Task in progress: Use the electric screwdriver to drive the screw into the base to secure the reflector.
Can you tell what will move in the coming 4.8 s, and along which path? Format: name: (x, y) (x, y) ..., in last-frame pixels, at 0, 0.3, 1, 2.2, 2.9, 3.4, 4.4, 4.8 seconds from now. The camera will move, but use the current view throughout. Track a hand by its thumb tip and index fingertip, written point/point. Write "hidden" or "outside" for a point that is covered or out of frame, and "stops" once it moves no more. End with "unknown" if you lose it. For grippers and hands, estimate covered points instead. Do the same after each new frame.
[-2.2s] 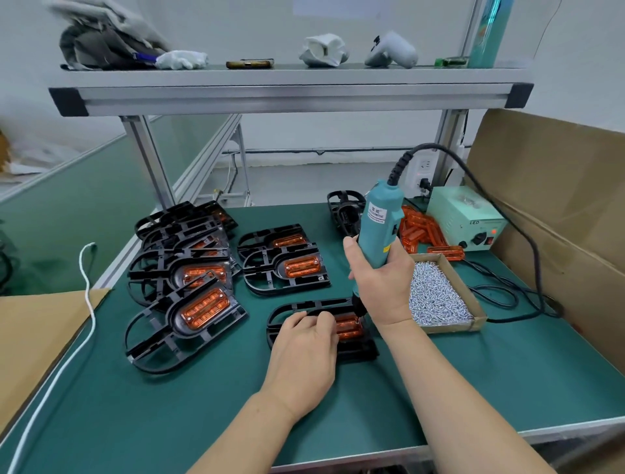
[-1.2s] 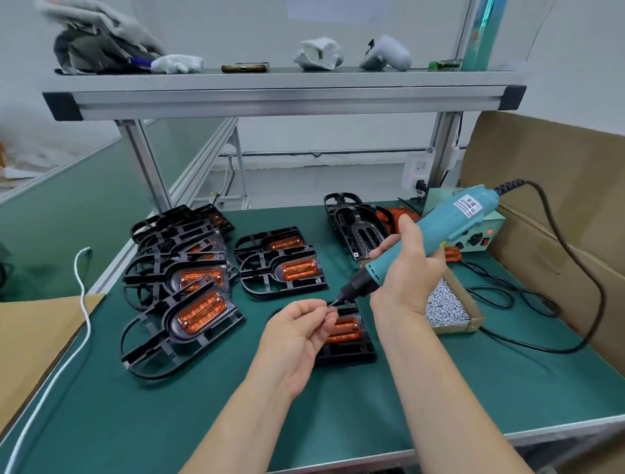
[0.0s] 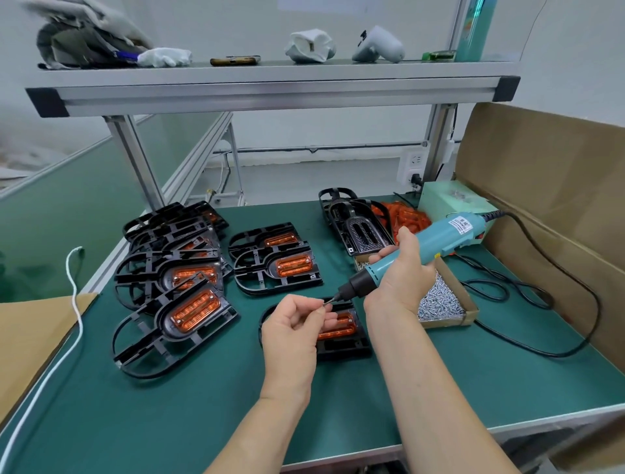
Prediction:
teal electric screwdriver: (415, 252) (414, 254) (371, 233) (293, 236) (291, 239) (323, 217) (442, 284) (436, 283)
black base with orange reflector: (322, 329) (322, 329) (313, 331) (302, 331) (302, 333) (307, 332) (312, 329) (309, 324)
left hand: (321, 309)/(321, 307) (320, 310)/(316, 299) (330, 356)/(306, 310) (329, 356)/(279, 298) (329, 352)/(282, 297) (329, 352)/(281, 296) (329, 352)/(281, 295) (326, 351)/(274, 292)
right hand: (397, 229)/(403, 236) (394, 234)/(401, 239) (344, 218)/(355, 227) (269, 240)/(282, 245) (268, 248)/(283, 249) (294, 217)/(305, 223) (440, 265)/(461, 279) (421, 282)/(463, 280)

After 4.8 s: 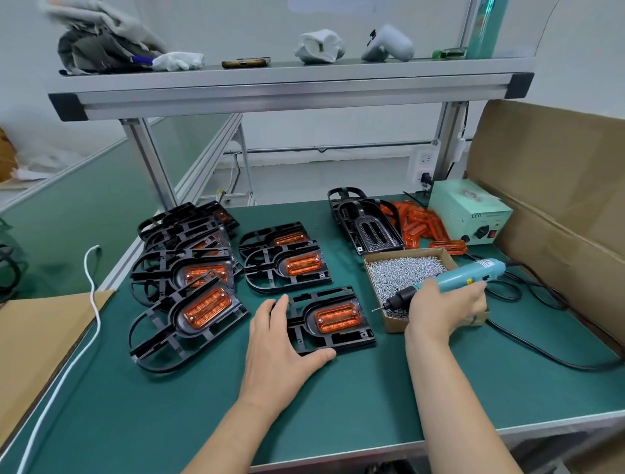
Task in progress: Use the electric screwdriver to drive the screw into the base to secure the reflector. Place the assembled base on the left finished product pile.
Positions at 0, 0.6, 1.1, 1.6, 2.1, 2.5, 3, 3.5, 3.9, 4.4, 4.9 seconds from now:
black base with orange reflector: (318, 322) (306, 299) (297, 281) (294, 272) (288, 266) stops
black plastic base: (370, 226) (370, 226) (370, 226) (370, 226) (370, 226) (370, 226) (367, 221) (359, 217) (328, 272) (307, 316) (298, 315)
left hand: (335, 349)/(284, 290) (320, 325)/(274, 277) (304, 306)/(275, 270) (298, 295)/(304, 274) (291, 295)/(294, 261) (320, 298)/(310, 303) (315, 302)/(306, 309) (313, 295)/(304, 287) (301, 288)/(280, 260) (290, 300)/(287, 285) (243, 315)/(202, 255)
right hand: (432, 282)/(474, 280) (423, 293)/(413, 275) (420, 295)/(407, 279) (421, 293)/(406, 278) (420, 295)/(406, 279) (407, 287)/(398, 271) (348, 255)/(375, 233) (388, 213)/(389, 212) (377, 258)/(375, 239) (337, 304)/(335, 273) (329, 308)/(330, 285)

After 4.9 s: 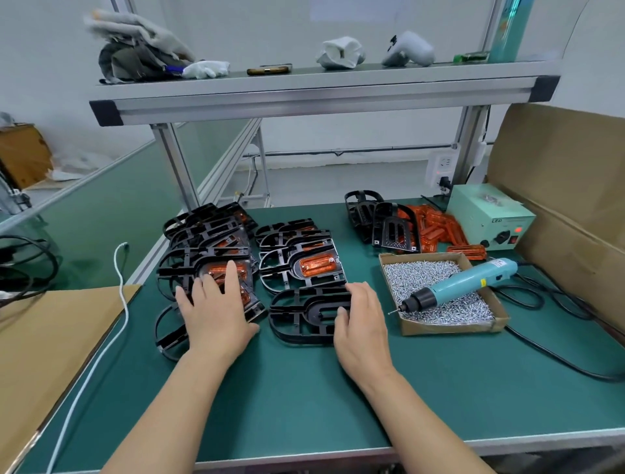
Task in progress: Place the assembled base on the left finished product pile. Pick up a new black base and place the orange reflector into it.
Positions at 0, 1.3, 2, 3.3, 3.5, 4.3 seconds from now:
black plastic base: (314, 314) (325, 324) stops
orange reflector: hidden (455, 233) (458, 223) (335, 280) (333, 286) (290, 299)
black base with orange reflector: (211, 315) (220, 299) (217, 300) stops
left hand: (261, 312)/(224, 254) (253, 326)/(266, 287) (249, 324)/(281, 288) (261, 317)/(283, 317) (281, 305)/(278, 287) (298, 306)/(290, 293)
right hand: (345, 309)/(346, 286) (465, 246)/(457, 237) (468, 209)/(461, 207) (355, 278)/(343, 265) (351, 279)/(340, 269) (312, 302)/(290, 274)

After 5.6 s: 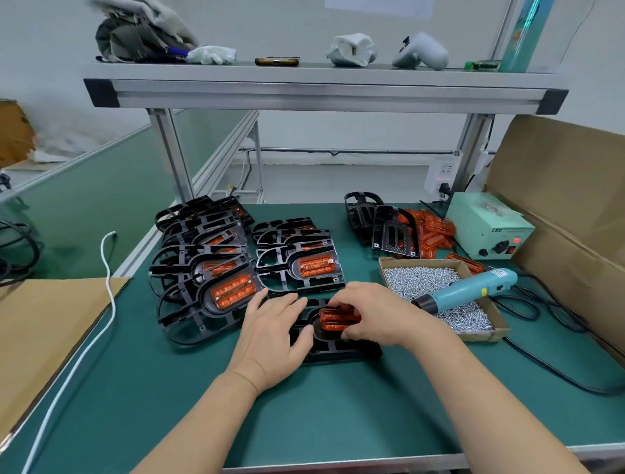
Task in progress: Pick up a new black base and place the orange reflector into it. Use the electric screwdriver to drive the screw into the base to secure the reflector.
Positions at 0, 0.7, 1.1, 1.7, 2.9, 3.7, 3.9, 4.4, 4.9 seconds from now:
teal electric screwdriver: (462, 292) (462, 292) (462, 292) (462, 292) (462, 292) (461, 292) (455, 290) (477, 288) (467, 288)
black base with orange reflector: (300, 267) (300, 267) (300, 268) (294, 256) (297, 249) stops
black plastic base: (323, 333) (324, 332) (324, 331) (323, 331) (326, 331) (328, 337) (326, 338) (344, 348) (344, 348)
orange reflector: (338, 319) (339, 327) (358, 333) stops
black base with orange reflector: (293, 242) (293, 242) (293, 242) (291, 231) (292, 225) stops
black base with orange reflector: (284, 229) (284, 229) (284, 229) (286, 221) (288, 215) stops
left hand: (308, 325)/(303, 302) (308, 324)/(304, 301) (310, 320)/(305, 299) (308, 321)/(305, 302) (308, 323)/(305, 301) (307, 330)/(311, 309) (308, 331)/(310, 311) (335, 299)/(332, 288) (412, 299)/(407, 297)
right hand: (338, 332)/(326, 302) (336, 330)/(331, 314) (321, 280)/(312, 264) (309, 277)/(307, 256) (403, 249)/(409, 232) (447, 286)/(502, 288) (442, 276)/(493, 285) (470, 260)/(470, 269) (474, 260)/(458, 268)

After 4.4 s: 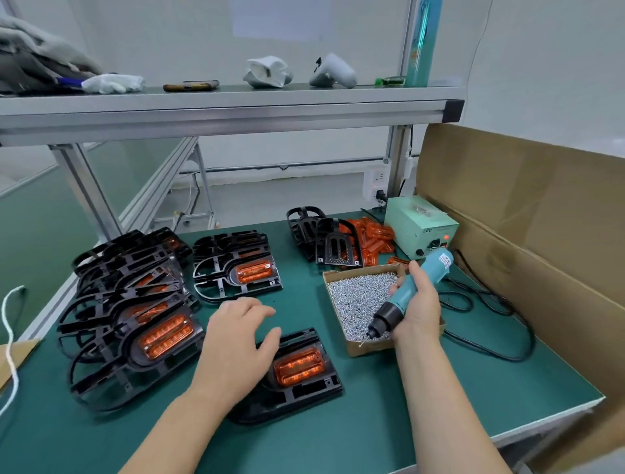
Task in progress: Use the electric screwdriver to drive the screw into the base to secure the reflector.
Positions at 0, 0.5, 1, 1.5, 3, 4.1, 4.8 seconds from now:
teal electric screwdriver: (412, 290) (403, 293) (396, 294) (392, 291) (327, 288) (344, 276) (345, 275)
left hand: (277, 325)/(275, 313) (358, 310)/(354, 308) (355, 302)/(358, 309) (345, 287)/(344, 285) (283, 321)/(276, 322) (274, 317)/(271, 314) (279, 324)/(274, 317)
right hand: (405, 264)/(406, 271) (408, 263)/(395, 273) (398, 262)/(386, 266) (394, 256)/(384, 266) (320, 251)/(322, 260) (339, 246)/(343, 251) (338, 245)/(344, 252)

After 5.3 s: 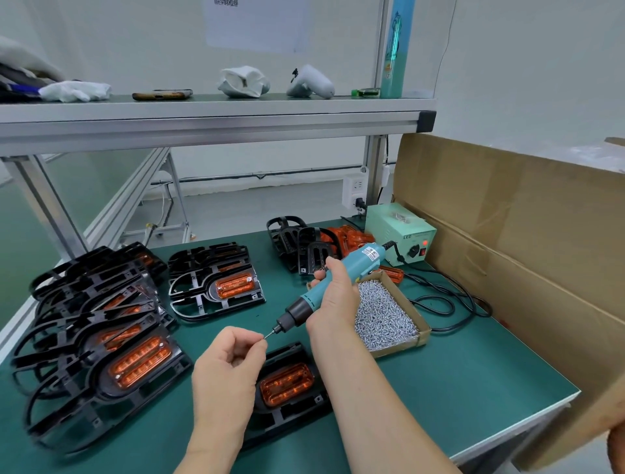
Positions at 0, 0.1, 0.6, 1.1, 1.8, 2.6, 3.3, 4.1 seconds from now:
teal electric screwdriver: (330, 288) (330, 285) (334, 289) (335, 288) (341, 261) (323, 274) (309, 280) (334, 257)
left hand: (264, 342)/(266, 339) (268, 343)/(268, 341) (266, 346)/(271, 341) (272, 348)/(268, 307) (301, 363)/(296, 356) (297, 365)/(296, 366) stops
right hand: (321, 259)/(328, 264) (320, 257)/(325, 262) (324, 263)/(333, 268) (328, 263)/(334, 268) (317, 247)/(329, 252) (295, 266)/(307, 269) (277, 274)/(290, 274) (298, 243)/(311, 251)

